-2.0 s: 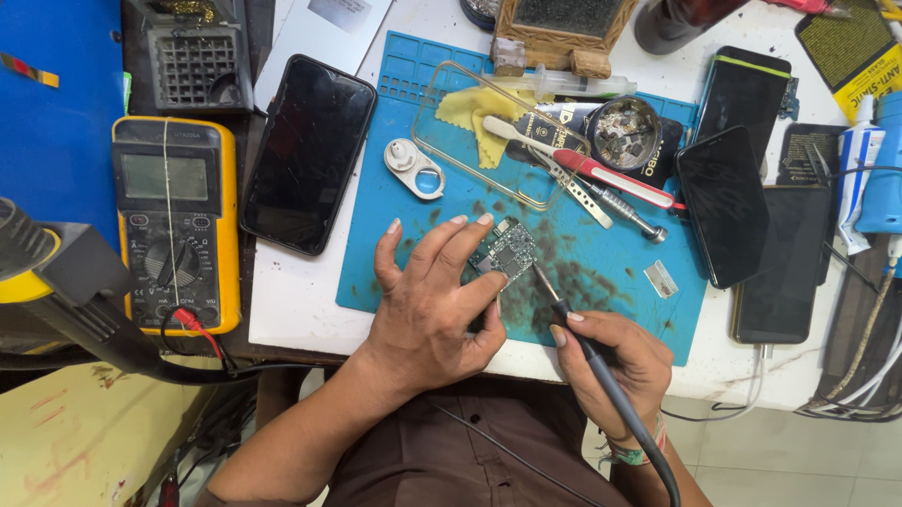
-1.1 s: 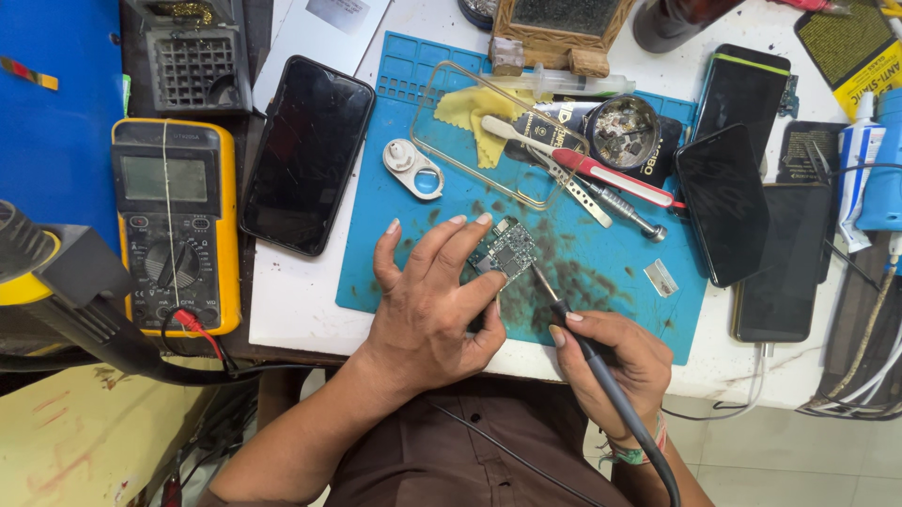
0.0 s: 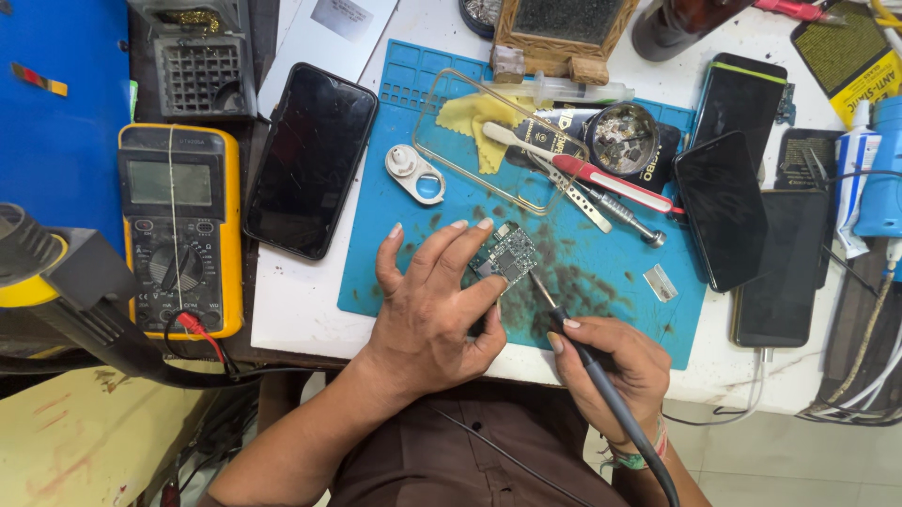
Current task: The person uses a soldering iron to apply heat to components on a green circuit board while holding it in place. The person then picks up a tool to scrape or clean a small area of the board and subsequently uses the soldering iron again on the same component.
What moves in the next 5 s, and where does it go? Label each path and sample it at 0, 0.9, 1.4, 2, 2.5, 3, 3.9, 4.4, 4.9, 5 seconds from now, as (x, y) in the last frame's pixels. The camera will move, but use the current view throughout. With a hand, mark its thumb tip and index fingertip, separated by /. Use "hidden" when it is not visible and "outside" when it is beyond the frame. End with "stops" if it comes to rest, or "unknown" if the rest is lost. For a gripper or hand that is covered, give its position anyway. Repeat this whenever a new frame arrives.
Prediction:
grey soldering iron: (592, 369) (616, 386) outside (126, 43) stops
smartphone with white charging cable: (779, 270) (779, 270) (779, 270) (779, 270) (784, 276) (778, 305) (782, 313) (791, 323) stops
left hand: (497, 309)/(497, 287) (488, 323)/(492, 300) (380, 469)/(356, 478) (445, 426)/(437, 422) (494, 354)/(494, 324) (497, 346)/(491, 306) (502, 345)/(496, 304) (503, 344)/(497, 302) (505, 341)/(502, 302) (506, 340)/(502, 295)
right hand: (558, 339)/(569, 322) (571, 336)/(586, 330) (171, 34)/(160, 14) (282, 112)/(258, 59) (714, 311)/(824, 296) (726, 330)/(826, 314) (766, 366)/(802, 387) (785, 382)/(822, 359) (758, 437)/(808, 372) (756, 429)/(801, 366)

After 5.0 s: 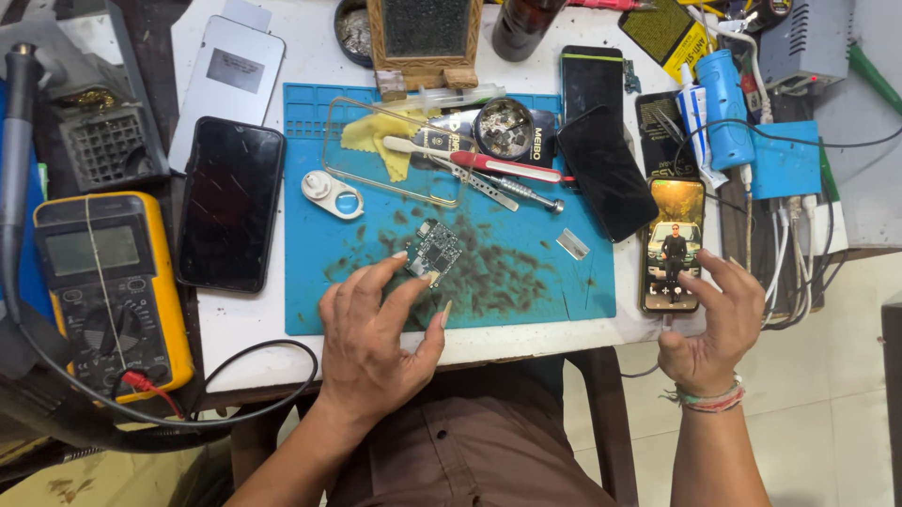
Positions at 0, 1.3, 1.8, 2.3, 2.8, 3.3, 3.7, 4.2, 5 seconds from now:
silver precision screwdriver: (527, 193) (527, 193) (527, 193) (527, 193) (527, 193) (527, 193) (527, 193) (527, 193) (585, 230)
left hand: (440, 320)/(424, 278) (438, 314)/(402, 257) (440, 312)/(406, 255) (442, 314)/(408, 255) (442, 313)/(407, 254) (441, 314)/(408, 256) (440, 313)/(407, 254) stops
right hand: (660, 333)/(683, 274) (664, 299)/(700, 209) (697, 322)/(718, 252) (694, 328)/(721, 245) (709, 305)/(736, 248) (677, 296)/(719, 263) (687, 296)/(732, 263) (568, 256)/(581, 229) (577, 224)/(588, 223)

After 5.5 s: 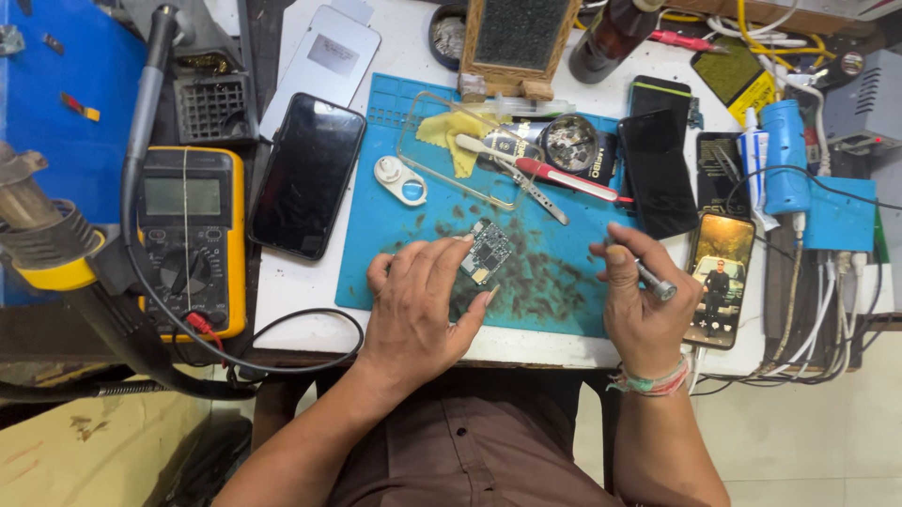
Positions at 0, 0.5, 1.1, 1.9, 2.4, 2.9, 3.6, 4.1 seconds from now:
silver precision screwdriver: (645, 275) (609, 102) (608, 139) (649, 243) (647, 287) (638, 286) (697, 338) (767, 332)
round metal tin: (569, 144) (566, 145) (566, 149) (592, 263) (585, 261) (594, 257) stops
left hand: (483, 300)/(465, 241) (486, 308)/(467, 246) (487, 317)/(468, 253) (488, 317)/(470, 253) (560, 339)/(562, 280) (570, 334)/(574, 274) (570, 334)/(574, 269) (570, 340)/(573, 280)
right hand: (610, 239)/(610, 227) (532, 153)/(584, 108) (575, 172)/(619, 101) (572, 279)/(656, 213) (633, 288)/(637, 266) (609, 265)/(621, 251) (678, 320)/(697, 300) (749, 324)/(765, 302)

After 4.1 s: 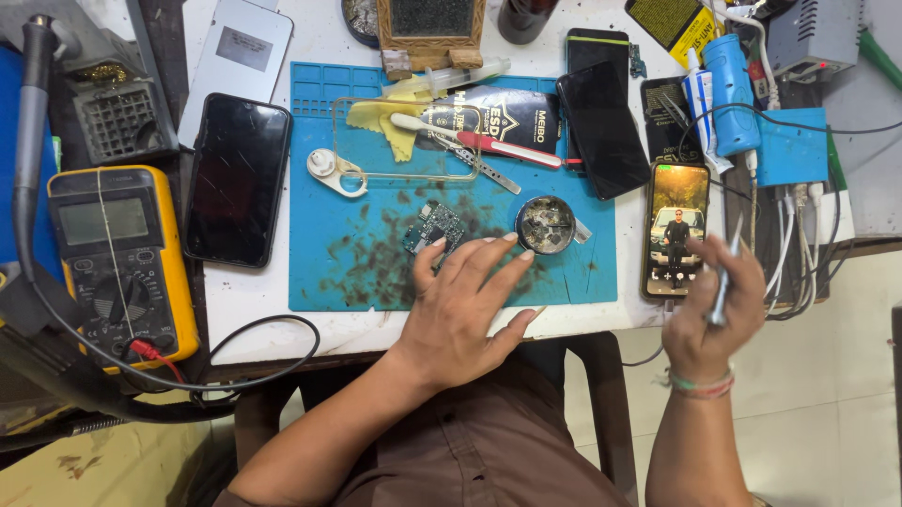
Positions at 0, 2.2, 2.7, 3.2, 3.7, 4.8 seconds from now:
silver precision screwdriver: (724, 279) (715, 301) (723, 290) (716, 296) (709, 285) (730, 277)
left hand: (529, 315)/(523, 254) (449, 294)/(427, 235) stops
right hand: (707, 273)/(720, 249) (699, 307)/(701, 282) (702, 296)/(715, 268) (698, 300)/(703, 280) (684, 286)/(694, 263) (695, 277)/(726, 260)

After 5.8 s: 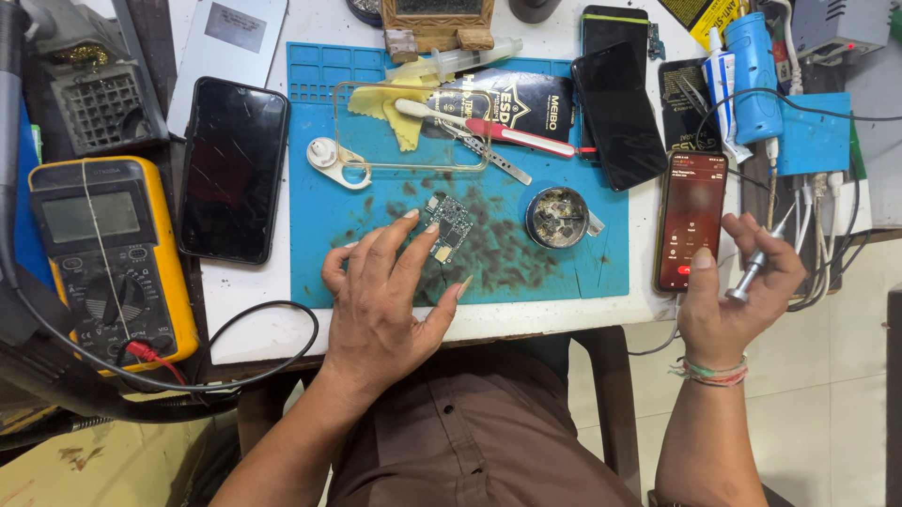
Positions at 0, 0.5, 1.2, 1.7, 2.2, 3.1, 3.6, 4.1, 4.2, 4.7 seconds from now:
silver precision screwdriver: (755, 262) (744, 234) (756, 233) (639, 247) (607, 229) (741, 236) (757, 290) (767, 326) (759, 322) (749, 351)
round metal tin: (557, 218) (557, 218) (557, 218) (557, 218) (556, 211) (561, 212) (563, 283) stops
left hand: (457, 292)/(431, 230) (455, 290)/(428, 228) (454, 291)/(427, 228) (480, 292)/(462, 233) (549, 301)/(543, 230) (551, 308)/(546, 238) (466, 336)/(442, 275) (443, 332)/(404, 270) (436, 329)/(400, 273) (449, 326)/(429, 279)
right hand: (703, 256)/(758, 239) (651, 242)/(758, 206) (665, 234)/(777, 208) (615, 243)/(626, 228) (581, 219)/(590, 205) (672, 228)/(737, 212) (669, 291)/(785, 264) (732, 304)/(784, 292) (739, 311)/(766, 301) (724, 354)/(746, 327)

